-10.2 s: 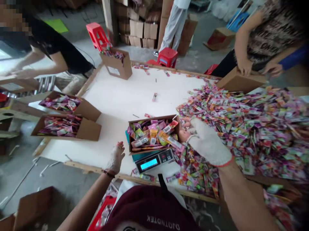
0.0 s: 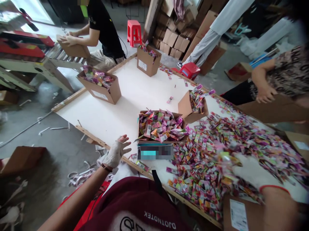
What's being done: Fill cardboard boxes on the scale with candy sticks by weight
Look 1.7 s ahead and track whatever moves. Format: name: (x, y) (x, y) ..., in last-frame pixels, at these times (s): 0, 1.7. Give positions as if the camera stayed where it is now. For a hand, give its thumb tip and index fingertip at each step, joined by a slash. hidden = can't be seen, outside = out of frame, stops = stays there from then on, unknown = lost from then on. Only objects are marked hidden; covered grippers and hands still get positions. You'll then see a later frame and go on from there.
left hand: (124, 137)/(127, 136) (151, 134)/(154, 134)
right hand: (230, 160)/(234, 155) (188, 165)/(184, 165)

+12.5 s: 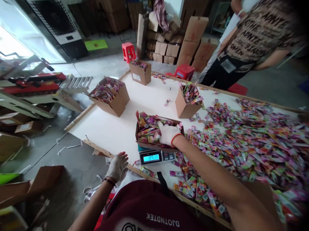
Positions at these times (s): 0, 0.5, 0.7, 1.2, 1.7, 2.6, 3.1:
handful of candy sticks: hidden (184, 120) (239, 127) hidden hidden hidden hidden
left hand: (121, 154)/(125, 153) (121, 154)/(126, 153) (121, 154)/(125, 153) (122, 151)/(126, 151) (114, 159)/(118, 158) (115, 160)/(118, 160) (122, 157)/(125, 156)

